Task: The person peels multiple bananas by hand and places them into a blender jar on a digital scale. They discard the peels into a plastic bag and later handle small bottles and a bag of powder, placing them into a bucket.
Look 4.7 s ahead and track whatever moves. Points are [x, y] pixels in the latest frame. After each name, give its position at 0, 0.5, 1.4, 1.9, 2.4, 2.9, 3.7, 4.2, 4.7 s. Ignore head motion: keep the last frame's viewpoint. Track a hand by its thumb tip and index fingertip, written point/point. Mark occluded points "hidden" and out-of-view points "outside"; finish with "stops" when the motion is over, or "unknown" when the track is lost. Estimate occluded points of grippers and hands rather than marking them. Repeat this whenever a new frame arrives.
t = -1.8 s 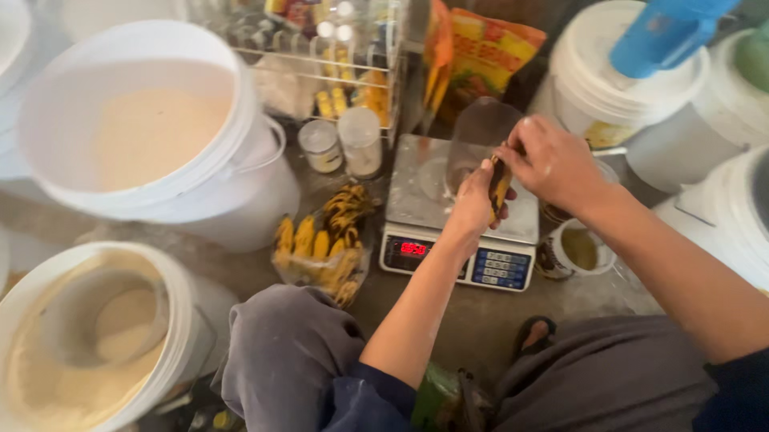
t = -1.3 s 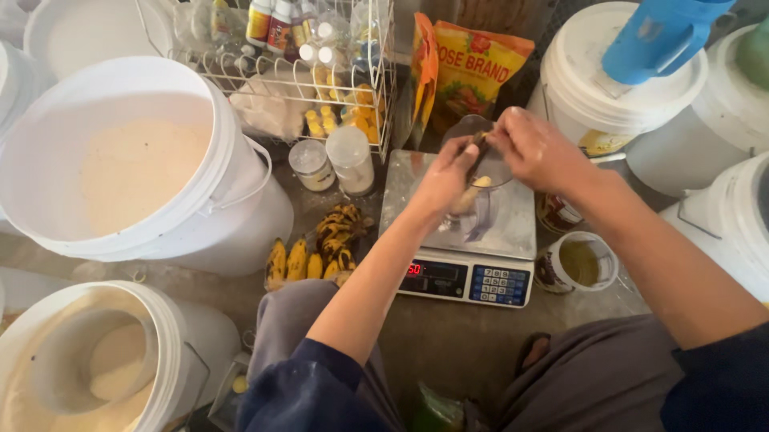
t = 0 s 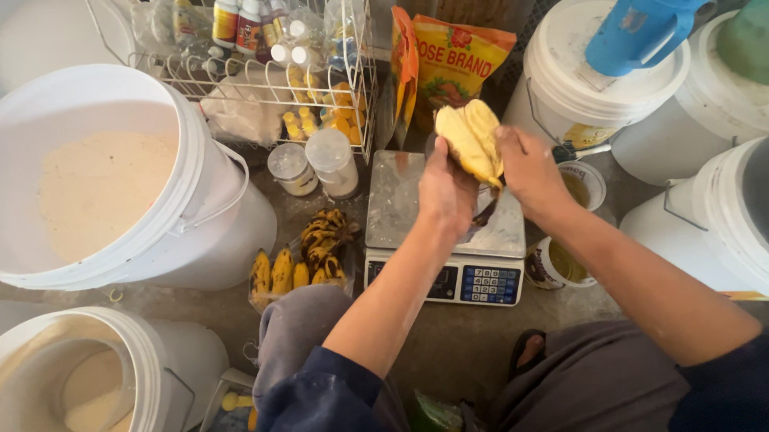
small ripe banana: [464, 142] [471, 133] [494, 127] [458, 144] [464, 153] [465, 179] [465, 179] [465, 179] hidden
small ripe banana: hidden hidden hidden hidden hidden hidden hidden [367, 202] [426, 180]
banana peel: hidden hidden hidden [556, 91] [509, 114] [351, 185] [396, 335] stops
left hand: [437, 135]/[466, 120] [471, 131]/[475, 127] [498, 139]/[481, 117] [455, 149]/[454, 132] [471, 133]/[456, 111] [372, 204]/[363, 175] [351, 348]/[353, 312] [359, 310]/[353, 299] [414, 163]/[423, 168]
right hand: [499, 130]/[494, 143] [518, 121]/[497, 139] [505, 136]/[499, 137] [575, 88]/[563, 74] [516, 126]/[514, 126] [355, 153]/[363, 171] [345, 242]/[336, 230] [358, 204]/[356, 212] [433, 192]/[418, 163]

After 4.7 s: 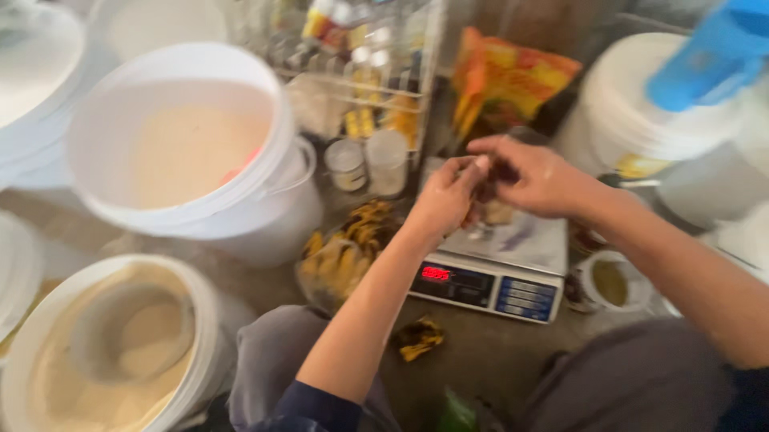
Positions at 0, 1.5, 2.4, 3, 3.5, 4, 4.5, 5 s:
small ripe banana: [487, 180] [496, 158] [509, 146] [500, 154] [512, 157] [512, 183] stops
banana peel: hidden hidden hidden hidden [552, 165] [562, 193] [431, 321] [431, 321]
left hand: [480, 162]/[483, 170] [492, 115]/[509, 136] [535, 137]/[525, 135] [508, 140]/[511, 143] [520, 142]/[519, 150] [490, 126]/[482, 136] [386, 126]/[392, 127] [372, 105]/[387, 102]
right hand: [492, 192]/[481, 164] [518, 166]/[503, 178] [550, 142]/[549, 157] [546, 149]/[528, 166] [595, 133]/[570, 138] [576, 160]/[561, 182] [413, 267]/[422, 262] [378, 264]/[384, 257]

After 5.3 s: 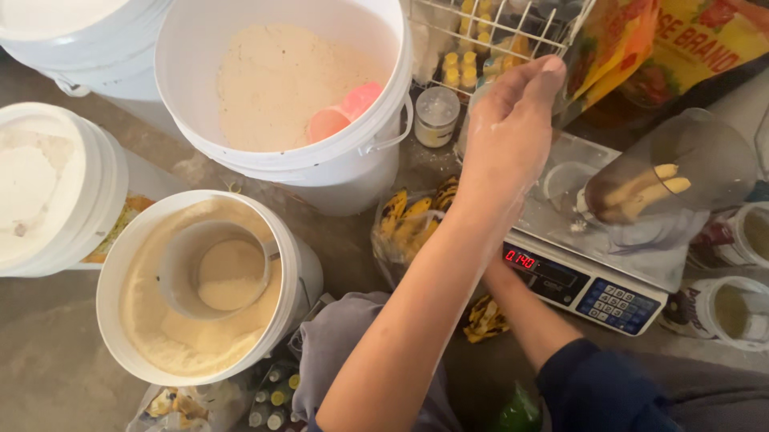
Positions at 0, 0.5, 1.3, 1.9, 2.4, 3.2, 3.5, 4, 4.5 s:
small ripe banana: hidden [576, 191] [695, 211] [623, 156] [637, 169] [727, 173] [720, 163] [751, 174] [627, 184]
left hand: [552, 68]/[557, 65] [632, 123]/[605, 143] [766, 171]/[750, 204] [599, 115]/[644, 133] [642, 131]/[670, 151] [728, 153]/[733, 160] [738, 164]/[744, 169] [760, 190]/[762, 188] [664, 122]/[645, 109]
right hand: [450, 225]/[460, 213] [625, 150]/[636, 120] outside [768, 257]/[755, 247] [715, 198]/[673, 219] outside outside outside outside/[766, 217]

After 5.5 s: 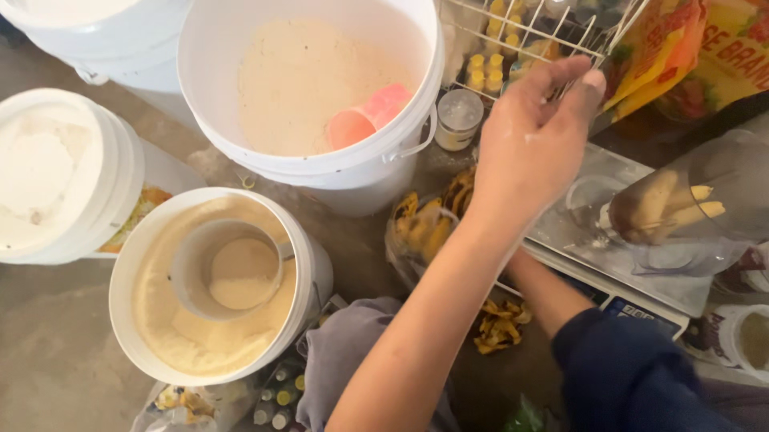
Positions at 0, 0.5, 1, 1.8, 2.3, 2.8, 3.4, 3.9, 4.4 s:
small ripe banana: hidden hidden hidden hidden [721, 208] [716, 181] [722, 187] [736, 187] [736, 185]
clump of blackened banana peels: [459, 192] [434, 173] [472, 276] [480, 265] stops
left hand: [596, 78]/[584, 65] [565, 25]/[564, 26] [521, 40]/[525, 49] [547, 65]/[539, 53] [751, 180]/[749, 210] [724, 145]/[740, 161] [758, 166]/[766, 173] outside [767, 165]/[764, 170]
right hand: [457, 217]/[459, 205] [482, 182]/[479, 160] [473, 246]/[460, 250] [471, 213]/[476, 205] outside outside outside outside outside

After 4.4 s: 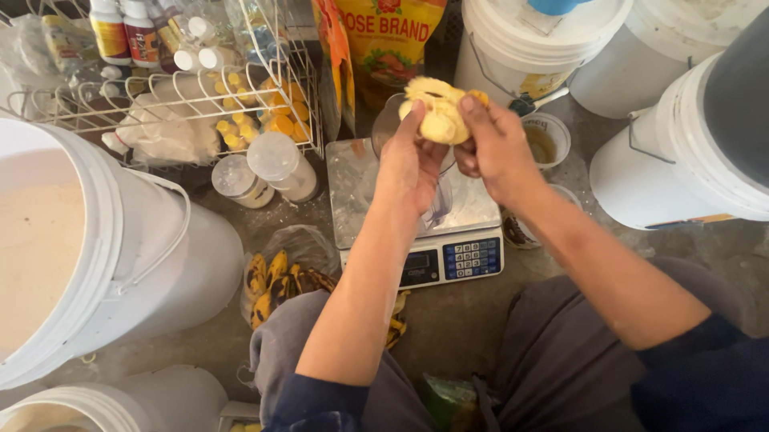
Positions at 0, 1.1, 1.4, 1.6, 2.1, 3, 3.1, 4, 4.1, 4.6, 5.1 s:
small ripe banana: [435, 120] [392, 160] [392, 160] [392, 160] [392, 160] hidden hidden hidden hidden hidden hidden
small ripe banana: hidden hidden hidden hidden hidden [354, 166] [378, 168] [399, 125] [392, 120] [413, 118] [400, 117]
banana peel: hidden [392, 273] [368, 319] stops
left hand: [418, 106]/[432, 105] [302, 116]/[293, 116] [194, 174]/[182, 160] [170, 172]/[161, 157] [188, 154]/[184, 138] [339, 136]/[369, 149] [375, 139]/[407, 167] [369, 102]/[419, 103] [388, 103]/[424, 109] [381, 97]/[420, 93] [417, 119]/[416, 101]
right hand: [472, 96]/[457, 116] [414, 275]/[410, 275] [399, 267]/[398, 261] [345, 258]/[350, 250] [320, 279]/[321, 268] [366, 137]/[354, 108] [386, 140]/[384, 119] [432, 115]/[433, 117] [423, 124]/[426, 120] [443, 100]/[443, 111] [482, 70]/[460, 98]

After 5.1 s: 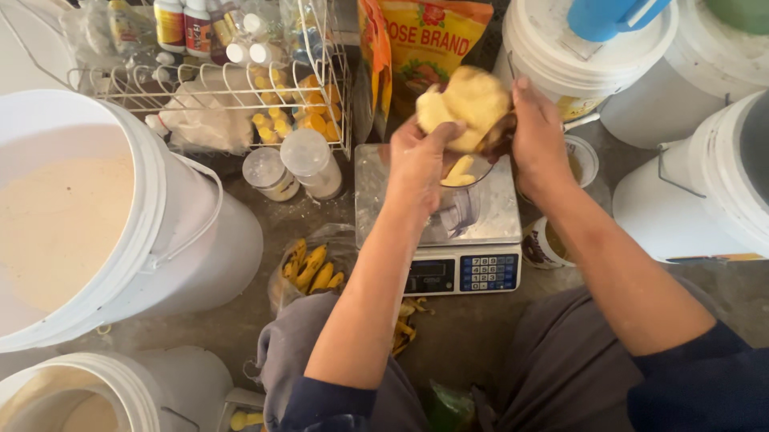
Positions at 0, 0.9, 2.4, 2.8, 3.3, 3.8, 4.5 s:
small ripe banana: [442, 120] [449, 133] [358, 211] [358, 211] hidden hidden hidden
small ripe banana: hidden hidden hidden hidden [429, 160] [472, 155] [445, 125]
banana peel: [481, 102] [550, 53] [411, 313] [411, 313] [411, 313] hidden hidden
left hand: [458, 123]/[457, 106] [457, 135]/[455, 132] [241, 167]/[219, 147] [267, 165]/[247, 150] [409, 126]/[410, 124] [455, 113]/[485, 149] [463, 105]/[459, 106]
right hand: [526, 81]/[501, 106] [583, 44]/[546, 56] [350, 297]/[354, 275] [391, 294]/[389, 282] [427, 142]/[421, 129] [473, 115]/[498, 128] [472, 129]/[465, 128]

